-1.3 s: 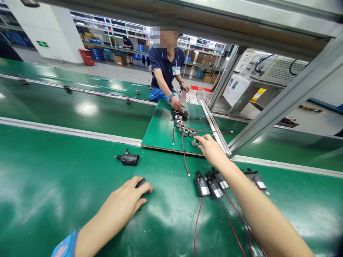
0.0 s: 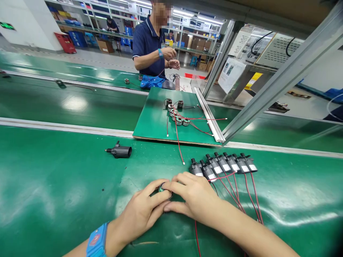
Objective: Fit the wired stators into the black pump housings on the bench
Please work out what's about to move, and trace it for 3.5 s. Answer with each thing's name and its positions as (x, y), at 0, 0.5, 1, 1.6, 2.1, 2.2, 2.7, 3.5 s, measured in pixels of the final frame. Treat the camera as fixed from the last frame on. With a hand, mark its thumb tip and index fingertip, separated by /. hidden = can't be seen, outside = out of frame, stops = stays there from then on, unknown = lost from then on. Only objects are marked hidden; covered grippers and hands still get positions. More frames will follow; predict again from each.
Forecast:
black pump housing: (162, 193) (165, 184) (190, 171) (186, 169) stops
black pump housing: (121, 151) (121, 151) (121, 151) (125, 160) (129, 169) (125, 172) (161, 191) (163, 196)
wired stator with green board: (162, 188) (170, 183) hidden hidden hidden hidden hidden hidden
wired stator with green board: hidden hidden hidden (171, 111) (173, 110) (176, 112) (172, 186) (163, 191)
left hand: (163, 201)/(170, 198) (164, 189)/(173, 178) (182, 173)/(197, 168) (125, 163)/(127, 155) (118, 162)/(136, 151) (129, 169)/(137, 159) (171, 206)/(169, 182) (164, 204)/(172, 202)
right hand: (163, 211)/(164, 189) (205, 212)/(194, 192) unknown

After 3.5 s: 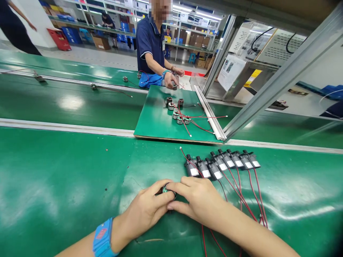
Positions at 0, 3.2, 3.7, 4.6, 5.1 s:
black pump housing: (167, 194) hidden hidden (184, 168) (184, 168)
black pump housing: hidden hidden hidden (139, 180) (163, 190)
wired stator with green board: hidden (179, 104) (181, 116) (191, 182) (180, 185)
right hand: (168, 208)/(168, 188) (175, 98)/(178, 99) unknown

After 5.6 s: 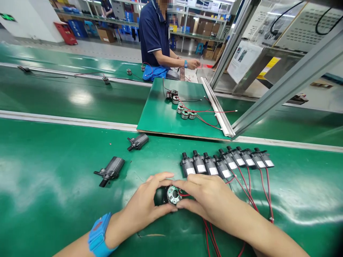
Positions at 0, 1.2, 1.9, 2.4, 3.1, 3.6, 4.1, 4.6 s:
black pump housing: (162, 196) (176, 167) (171, 166) stops
black pump housing: (139, 142) (139, 142) (141, 160) (155, 178) (158, 181) (153, 174) (164, 166) (161, 156)
black pump housing: (111, 170) (111, 170) (111, 170) (111, 170) (111, 170) (111, 170) (111, 170) (118, 165)
wired stator with green board: hidden (185, 114) (184, 113) (156, 168) (156, 177) (156, 169) hidden hidden
left hand: (175, 207)/(172, 176) (177, 171)/(185, 166) (131, 153)/(145, 147) (166, 187)/(161, 172) (159, 186)/(167, 181) (156, 178)/(162, 175) (156, 168)/(170, 169) (123, 166)/(120, 150)
right hand: (180, 205)/(171, 184) (219, 224)/(206, 212) (188, 116)/(182, 112) (159, 182)/(156, 160) (159, 191)/(159, 175) (171, 178)/(167, 167) unknown

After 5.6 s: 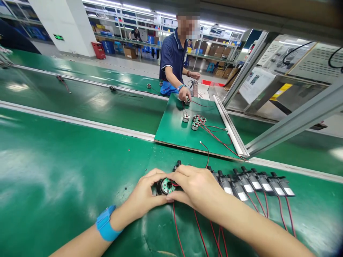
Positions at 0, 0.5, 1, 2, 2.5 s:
black pump housing: hidden hidden hidden (191, 179) (182, 178)
black pump housing: (177, 166) (177, 166) (177, 166) (177, 166) (170, 176)
black pump housing: (161, 187) (164, 188) (159, 183) (169, 175) (158, 174)
wired stator with green board: (168, 186) (166, 185) (157, 179) hidden hidden
left hand: (174, 198)/(173, 181) (170, 195)/(163, 175) (160, 190)/(168, 186) (168, 184)/(175, 163) (162, 183)/(166, 154)
right hand: (167, 199)/(168, 178) (158, 206)/(167, 177) (160, 194)/(161, 178) (187, 189)/(186, 166) (172, 189)/(177, 157)

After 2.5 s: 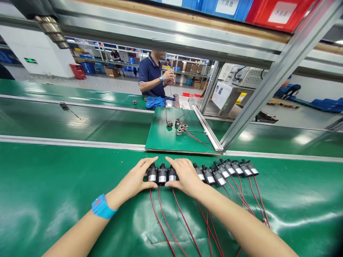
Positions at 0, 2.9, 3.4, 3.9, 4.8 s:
black pump housing: (173, 175) outside outside stops
black pump housing: (162, 175) outside outside stops
black pump housing: (152, 174) outside outside stops
right hand: (166, 187)/(166, 159) outside outside outside outside

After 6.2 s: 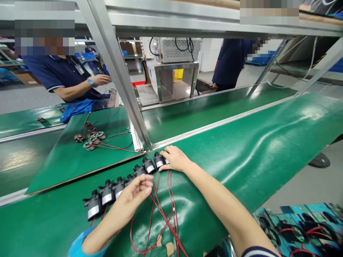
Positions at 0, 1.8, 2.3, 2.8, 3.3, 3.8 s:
bunch of three wired black pumps: (160, 160) outside outside outside outside outside
right hand: (159, 173)/(161, 154) outside outside outside outside outside

